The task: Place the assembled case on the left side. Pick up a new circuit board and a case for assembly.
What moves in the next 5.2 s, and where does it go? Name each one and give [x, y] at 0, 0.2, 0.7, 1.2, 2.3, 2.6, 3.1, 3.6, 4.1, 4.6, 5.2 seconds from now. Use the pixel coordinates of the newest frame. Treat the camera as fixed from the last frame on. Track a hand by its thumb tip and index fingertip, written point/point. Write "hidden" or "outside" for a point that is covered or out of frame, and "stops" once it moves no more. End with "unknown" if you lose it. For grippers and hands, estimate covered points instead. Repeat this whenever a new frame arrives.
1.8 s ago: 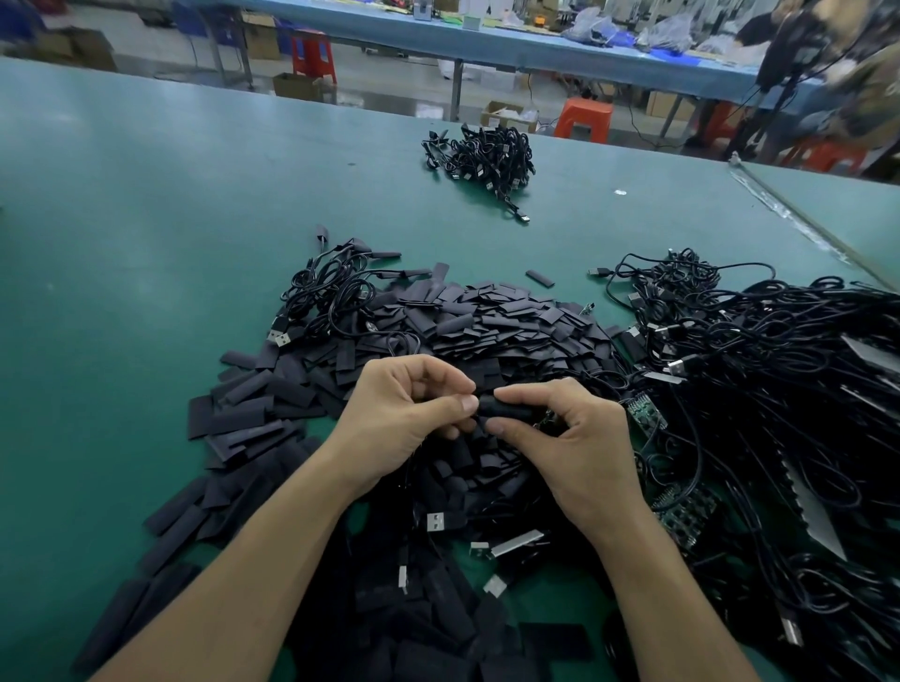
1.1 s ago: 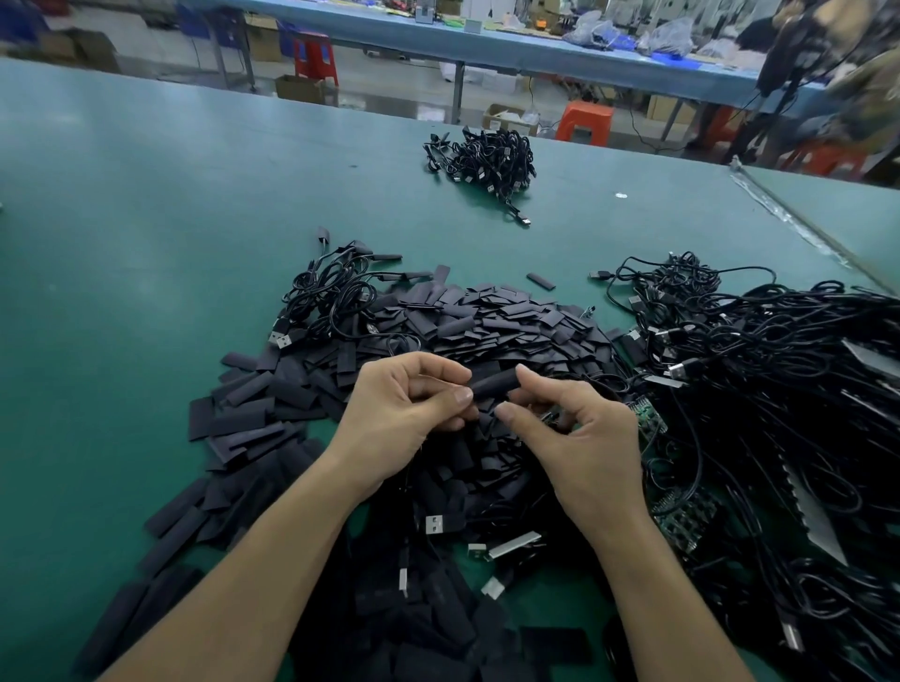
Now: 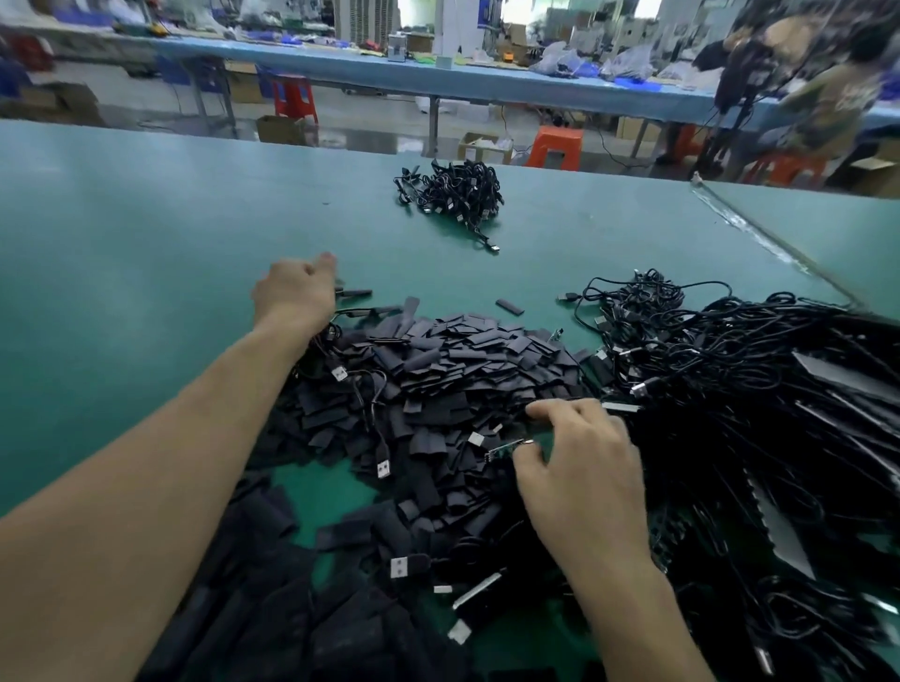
USB cable with small circuit board: [506, 449] [504, 450] [536, 380] [463, 304] [419, 343] [426, 358] [416, 352] [468, 394] [419, 380] [417, 382] [434, 389]
black sleeve case: hidden hidden hidden hidden hidden hidden hidden hidden hidden [497, 396] [469, 424]
left hand: [325, 256]/[321, 292] [379, 293]/[375, 282] [547, 460]/[539, 428] [532, 340]/[553, 383] [403, 369]/[416, 390] [401, 380]/[431, 393] [413, 359]/[430, 376] [447, 405]/[463, 403] [415, 390]/[429, 418] [412, 392]/[431, 413] [446, 419]/[445, 413]
right hand: [525, 435]/[523, 399] [514, 445]/[518, 424] [539, 391]/[541, 387] [535, 380]/[563, 320] [505, 415]/[476, 383] [491, 391]/[507, 373] [481, 391]/[490, 380] [520, 390]/[516, 380] [476, 385]/[489, 358] [510, 361]/[504, 370] [445, 439]/[447, 407]

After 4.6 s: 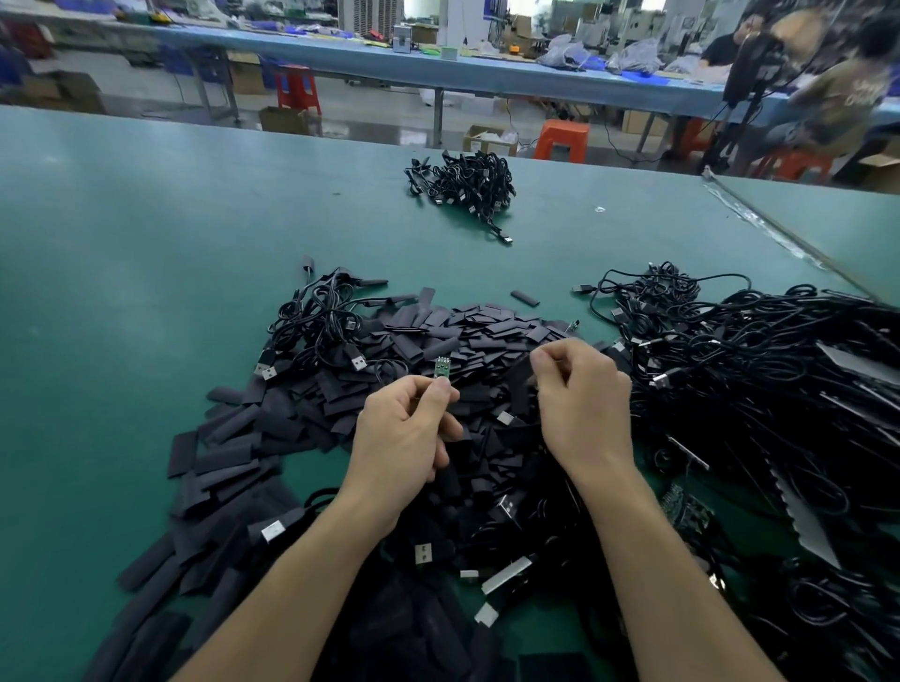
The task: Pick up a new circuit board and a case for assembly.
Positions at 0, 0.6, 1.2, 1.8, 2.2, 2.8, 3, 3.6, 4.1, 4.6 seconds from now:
USB cable with small circuit board: [442, 370] [459, 377] [466, 378] [471, 389] [456, 377] [449, 371] [447, 373] [448, 369] [464, 388] [461, 392]
black sleeve case: [522, 385] [497, 412] [505, 412] [507, 420] hidden hidden hidden hidden hidden hidden
black sleeve case: hidden hidden hidden hidden hidden [504, 373] [493, 405] stops
left hand: [438, 380]/[456, 401] [472, 407]/[471, 401] [452, 390]/[471, 405] [475, 408]/[484, 423] [467, 401]/[468, 400] [453, 378]/[458, 389] [463, 396]/[467, 402] [444, 378]/[466, 400] [441, 388]/[457, 391] [438, 389]/[453, 393]
right hand: [536, 350]/[529, 359] [473, 427]/[475, 394] [478, 423]/[487, 392] [474, 431]/[477, 406] [519, 384]/[545, 367] [505, 388]/[498, 377] [485, 419]/[472, 395] [470, 427]/[472, 397] [476, 424]/[480, 394] [480, 416]/[487, 387]

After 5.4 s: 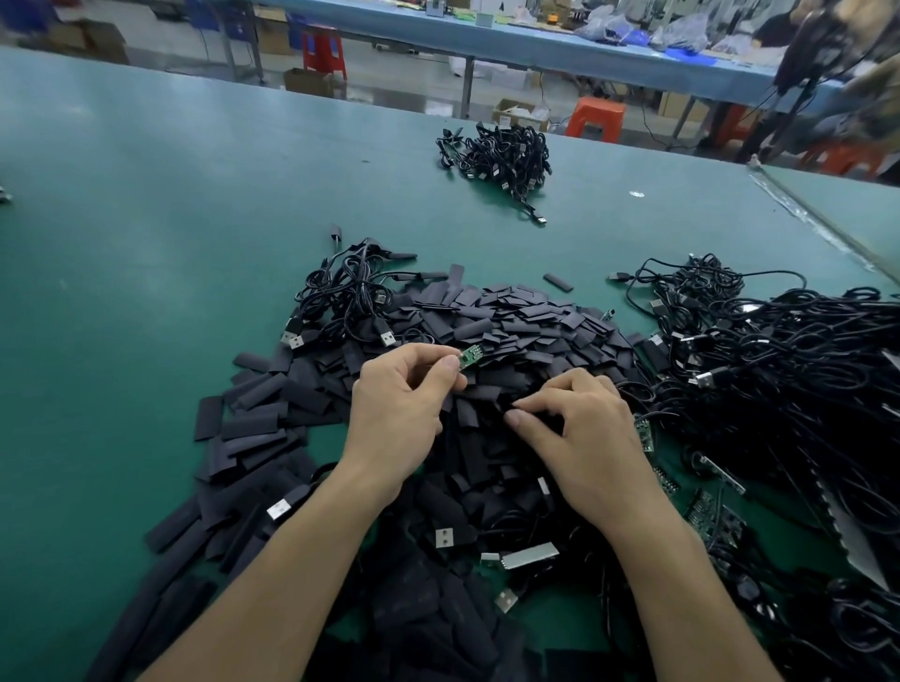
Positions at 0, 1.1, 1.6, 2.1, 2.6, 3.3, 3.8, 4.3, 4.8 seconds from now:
USB cable with small circuit board: [470, 357] [465, 354] [475, 357] [472, 352] [474, 353] [494, 395] [490, 417] stops
black sleeve case: hidden hidden [522, 392] [511, 383] [516, 391] [537, 397] [535, 416] [534, 421] [536, 411]
left hand: [447, 356]/[460, 357] [445, 353]/[457, 351] [456, 358]/[466, 356] [491, 384]/[477, 363] [483, 371]/[483, 373] [484, 392]/[472, 429] [480, 411]/[457, 444] stops
right hand: [506, 413]/[508, 402] [518, 397]/[502, 366] [525, 396]/[514, 389] [518, 387]/[529, 368] [493, 405]/[499, 363] [515, 413]/[516, 386] [516, 439]/[509, 404] [517, 441]/[509, 415] [518, 438]/[509, 383]

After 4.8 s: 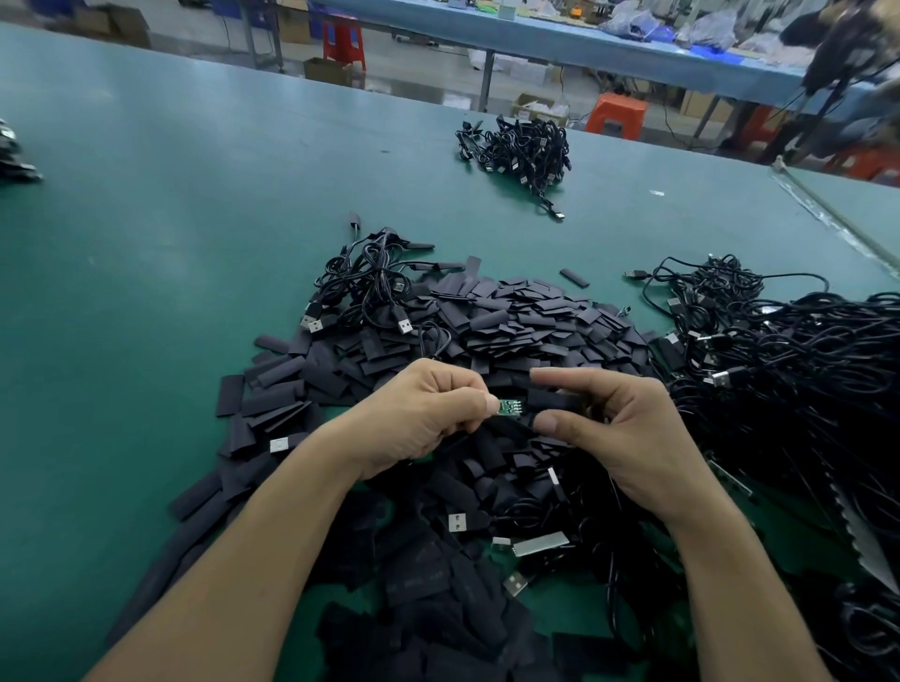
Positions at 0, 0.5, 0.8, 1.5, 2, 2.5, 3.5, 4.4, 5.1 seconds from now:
black sleeve case: [554, 401] [553, 408] [553, 402] [551, 399] [549, 398] [550, 403] [538, 419] [527, 405] [531, 408]
left hand: [500, 400]/[474, 429] [503, 400]/[478, 428] [503, 396]/[477, 427] [502, 396]/[472, 426] [496, 391]/[475, 423] [500, 393]/[473, 424] [502, 407]/[475, 433] [488, 408]/[491, 399] [488, 412]/[485, 389]
right hand: [536, 426]/[527, 373] [535, 419]/[533, 388] [541, 418]/[539, 383] [541, 419]/[534, 377] [533, 417]/[525, 377] [536, 419]/[523, 383] [527, 444]/[518, 403] [502, 420]/[504, 384] [506, 415]/[505, 385]

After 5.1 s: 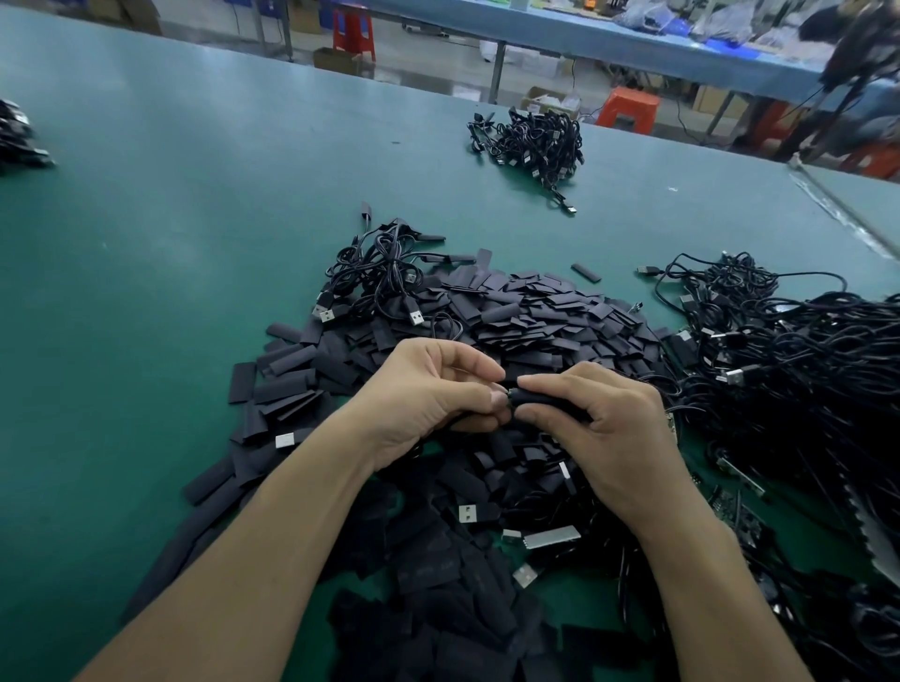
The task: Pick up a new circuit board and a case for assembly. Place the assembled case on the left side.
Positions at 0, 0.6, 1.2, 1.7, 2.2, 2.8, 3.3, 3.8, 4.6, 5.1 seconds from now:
USB cable with small circuit board: [509, 397] [500, 381] [501, 384] [538, 275] hidden hidden hidden hidden hidden hidden
black sleeve case: [544, 402] [528, 373] [526, 378] [567, 263] hidden hidden hidden hidden hidden hidden
circuit board panel with black cables: hidden hidden hidden hidden [659, 427] [632, 377] [637, 369] [606, 360] [608, 360] [679, 434]
USB cable with small circuit board: hidden hidden hidden hidden hidden hidden hidden hidden [790, 213] outside
USB cable with small circuit board: hidden hidden hidden hidden hidden hidden hidden hidden [816, 213] outside
left hand: [501, 405]/[499, 382] [497, 390]/[488, 371] [498, 391]/[490, 372] [500, 270]/[488, 302] [437, 235]/[429, 227] [595, 378]/[596, 369] [614, 395]/[613, 381] [605, 321]/[613, 324] [672, 274]/[657, 216] [669, 427]/[649, 420]
right hand: [519, 409]/[518, 378] [533, 384]/[551, 338] [527, 384]/[547, 369] [634, 336]/[642, 320] [677, 414]/[672, 386] [642, 386]/[651, 335] [652, 375]/[664, 343] [636, 391]/[654, 344] [678, 306]/[658, 299] [773, 165]/[741, 180]

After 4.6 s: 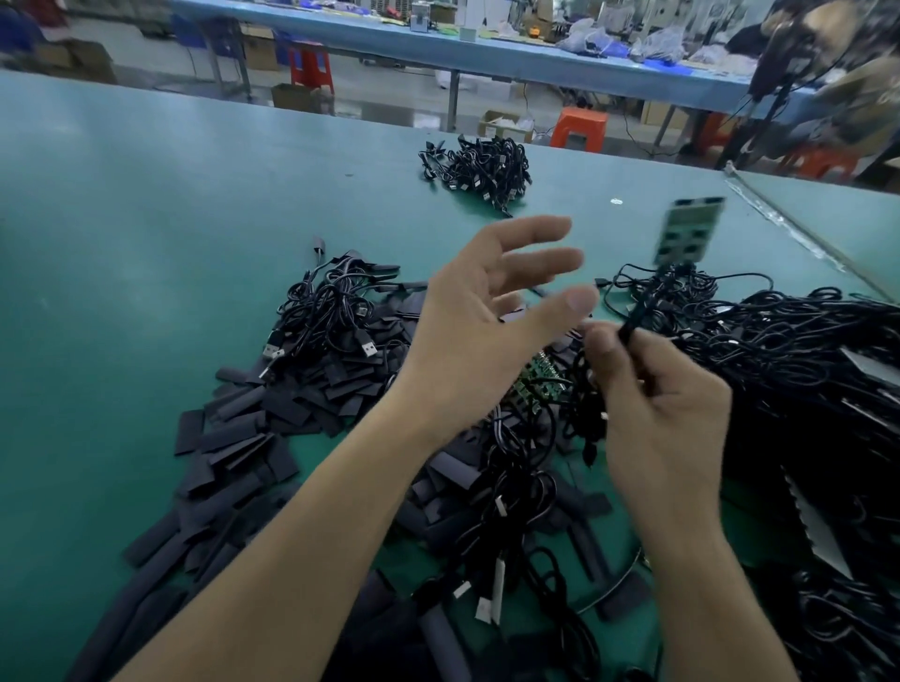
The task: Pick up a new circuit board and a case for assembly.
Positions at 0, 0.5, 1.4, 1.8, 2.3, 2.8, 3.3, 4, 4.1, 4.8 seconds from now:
circuit board panel with black cables: [537, 381] [623, 443] [465, 370] [609, 415] hidden hidden hidden hidden hidden hidden
USB cable with small circuit board: [679, 233] [741, 83] [692, 273] [590, 156] [488, 328] [498, 357] [483, 370] [423, 300] [435, 325] [452, 362]
USB cable with small circuit board: [700, 232] [760, 87] [702, 274] [597, 159] [500, 322] [513, 356] [515, 366] hidden hidden hidden
black sleeve case: hidden hidden hidden hidden hidden hidden hidden hidden [511, 395] [515, 372]
left hand: [583, 295]/[567, 241] [614, 437]/[598, 431] [443, 355]/[461, 352] [614, 387]/[636, 397] [480, 296]/[518, 309] [507, 360]/[503, 361] [479, 339]/[492, 353] [408, 298]/[430, 280] [412, 328]/[437, 296] [447, 375]/[456, 372]
right hand: [595, 325]/[577, 319] [655, 192]/[627, 208] [673, 307]/[633, 329] [616, 223]/[581, 259] [520, 363]/[508, 388] [511, 357]/[503, 365] [521, 349]/[498, 361] [548, 398]/[527, 378] [519, 392]/[517, 368] [534, 382]/[521, 373]

